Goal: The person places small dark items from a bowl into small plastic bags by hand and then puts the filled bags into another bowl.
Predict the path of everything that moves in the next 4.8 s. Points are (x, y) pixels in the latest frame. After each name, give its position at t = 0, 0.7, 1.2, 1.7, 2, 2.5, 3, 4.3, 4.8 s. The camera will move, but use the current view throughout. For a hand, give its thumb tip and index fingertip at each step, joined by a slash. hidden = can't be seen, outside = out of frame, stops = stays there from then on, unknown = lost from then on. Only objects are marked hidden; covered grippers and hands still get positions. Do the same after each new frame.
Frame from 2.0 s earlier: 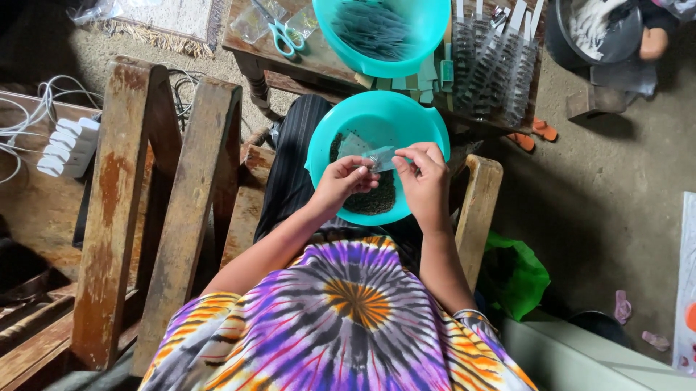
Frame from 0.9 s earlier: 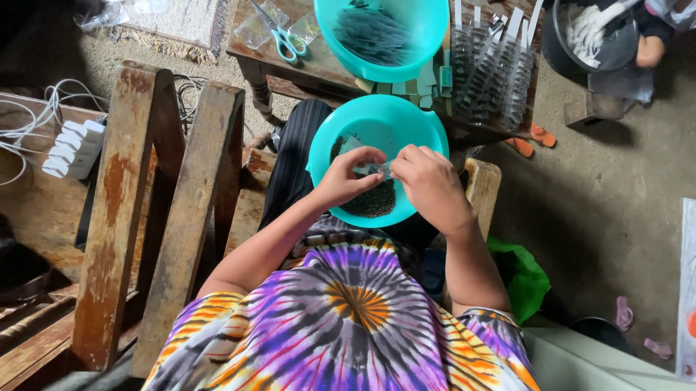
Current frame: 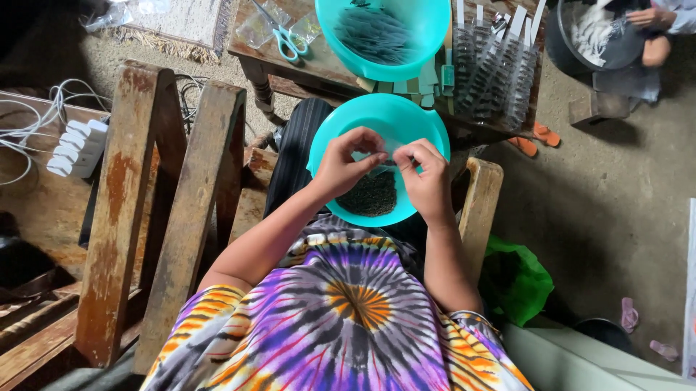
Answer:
left hand: (388, 156)/(385, 147) (382, 159)/(389, 132) (379, 161)/(387, 128) (388, 161)/(392, 152) (385, 149)/(387, 143) (387, 162)/(391, 123) (384, 165)/(392, 122) (373, 167)/(378, 128) (369, 165)/(373, 128)
right hand: (394, 152)/(396, 160) (388, 158)/(392, 165) (393, 157)/(391, 161) (390, 156)/(396, 153) (395, 158)/(396, 157) (390, 160)/(393, 166) (393, 156)/(397, 163) (377, 170)/(379, 164) (374, 171)/(378, 165)

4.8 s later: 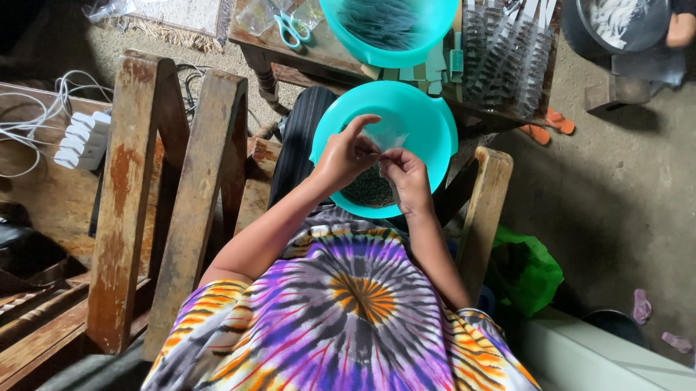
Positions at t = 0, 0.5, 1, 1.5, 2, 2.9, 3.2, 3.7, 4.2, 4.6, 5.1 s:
small clear plastic bag: (390, 141) (393, 142) (394, 146) (391, 149) (381, 156) (379, 161) (381, 153) (392, 145) (399, 144) (396, 142) (418, 115)
left hand: (375, 156)/(379, 117) (376, 157)/(383, 121) (381, 158)/(380, 146) (379, 166)/(381, 146) (379, 170)/(378, 146) (376, 179)/(382, 148) (375, 166)/(379, 146) (382, 152)/(388, 124) (388, 150)/(394, 114) (382, 152)/(392, 118) (363, 133)/(362, 103)
right hand: (380, 161)/(384, 155) (383, 161)/(388, 156) (387, 156)/(391, 158) (383, 160)/(382, 153) (404, 150)/(393, 149) (405, 150)/(395, 150) (403, 160)/(394, 150) (394, 151)/(397, 152) (391, 154)/(395, 157) (390, 159)/(394, 155) (427, 101)/(426, 96)

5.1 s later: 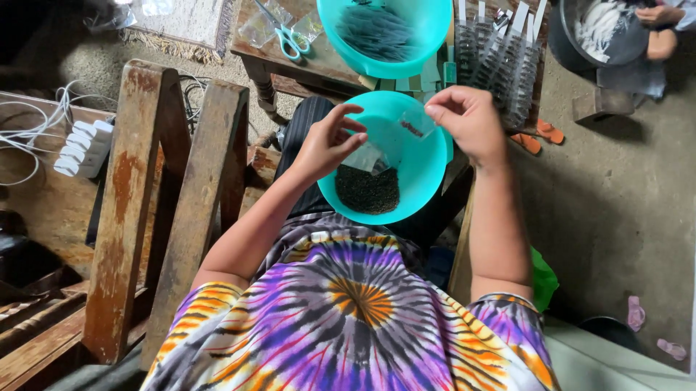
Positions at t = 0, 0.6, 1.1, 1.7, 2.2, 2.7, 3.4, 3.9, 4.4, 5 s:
small clear plastic bag: (418, 122) outside outside hidden hidden hidden hidden hidden hidden hidden
left hand: (364, 138)/(363, 110) (367, 166)/(368, 158) (368, 160)/(370, 150) (378, 169)/(381, 161) (374, 165)/(377, 160) (374, 165)/(376, 157) (374, 156)/(377, 152) stops
right hand: (426, 108)/(425, 104) outside outside outside outside outside outside/(387, 3) outside/(390, 0) outside (382, 1)/(362, 5)

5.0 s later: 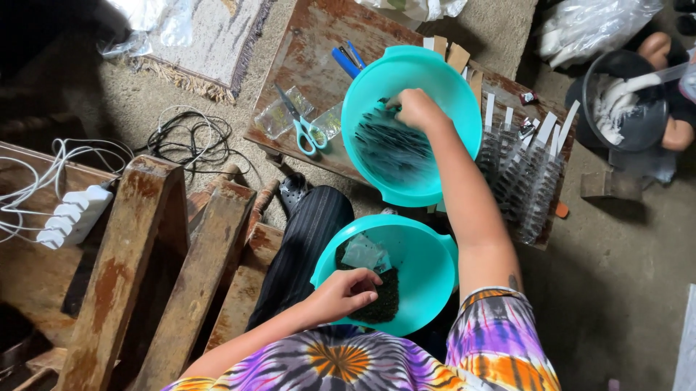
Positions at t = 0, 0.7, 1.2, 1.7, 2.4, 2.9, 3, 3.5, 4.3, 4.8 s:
small clear plastic bag: hidden hidden hidden hidden hidden hidden hidden (396, 237) (378, 295) (384, 309)
left hand: (376, 295)/(380, 287) (373, 297)/(377, 289) (368, 313)/(373, 301) (352, 326)/(357, 306) (344, 330)/(351, 313) (355, 325)/(362, 309) (357, 325)/(362, 309) (355, 312)/(361, 296) (369, 291)/(367, 289) (373, 298)/(374, 304)
right hand: (407, 115)/(386, 111) (402, 101)/(396, 97) (447, 89)/(438, 76) (461, 226)/(454, 220) (381, 271)/(399, 249) (374, 269)/(398, 245) (373, 266)/(397, 243) (392, 231)/(396, 229) (390, 294)/(386, 294) (397, 311)/(395, 317)

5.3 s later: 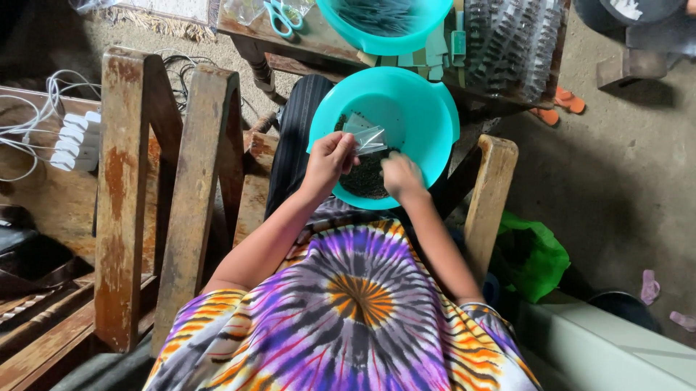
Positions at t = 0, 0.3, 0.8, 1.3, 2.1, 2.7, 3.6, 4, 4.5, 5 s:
small clear plastic bag: (369, 140) (372, 144) (383, 154) (376, 147) (379, 151) (375, 146) (381, 142) (395, 129) (390, 133) (397, 122)
left hand: (350, 134)/(357, 148) (353, 136)/(361, 150) (366, 146)/(372, 159) (359, 141)/(364, 152) (363, 146)/(368, 158) (358, 142)/(363, 152) (365, 141)/(373, 142) (375, 124)/(387, 123) (393, 139)/(393, 131) (393, 139)/(391, 99)
right hand: (387, 171)/(385, 173) (382, 178)/(387, 176) (402, 147)/(399, 142) (378, 178)/(381, 178) (397, 146)/(389, 137) (379, 183)/(378, 180) (388, 146)/(392, 142) (407, 129)/(410, 131) (395, 131)/(392, 125) (397, 128)/(400, 136)

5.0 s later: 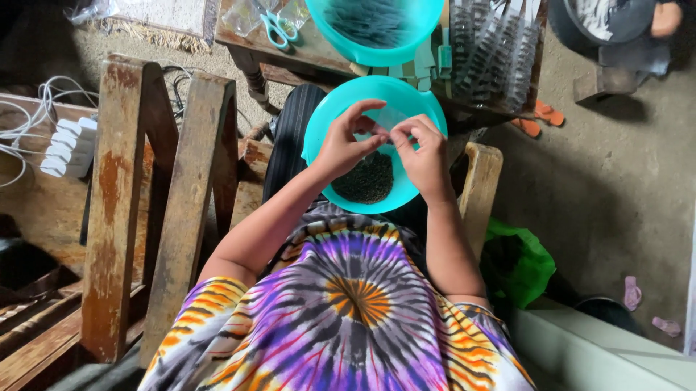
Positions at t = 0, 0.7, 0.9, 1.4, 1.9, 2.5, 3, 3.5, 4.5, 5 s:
small clear plastic bag: (391, 124) (386, 133) (390, 133) (398, 124) (396, 121) (397, 126) (399, 130) (395, 113) outside hidden
left hand: (388, 141)/(385, 102) (385, 146)/(387, 95) (387, 146)/(392, 102) (388, 132)/(396, 93) (385, 130)/(392, 88) (395, 133)/(396, 104) (391, 136)/(396, 111) (386, 128)/(387, 100) (375, 132)/(375, 122) (355, 127)/(359, 122)
right hand: (391, 129)/(394, 137) (391, 136)/(394, 144) (395, 136)/(398, 146) (397, 134)/(401, 138) (397, 131)/(398, 132) (399, 133)/(399, 138) (407, 124)/(411, 107) (402, 114)/(400, 110) outside outside

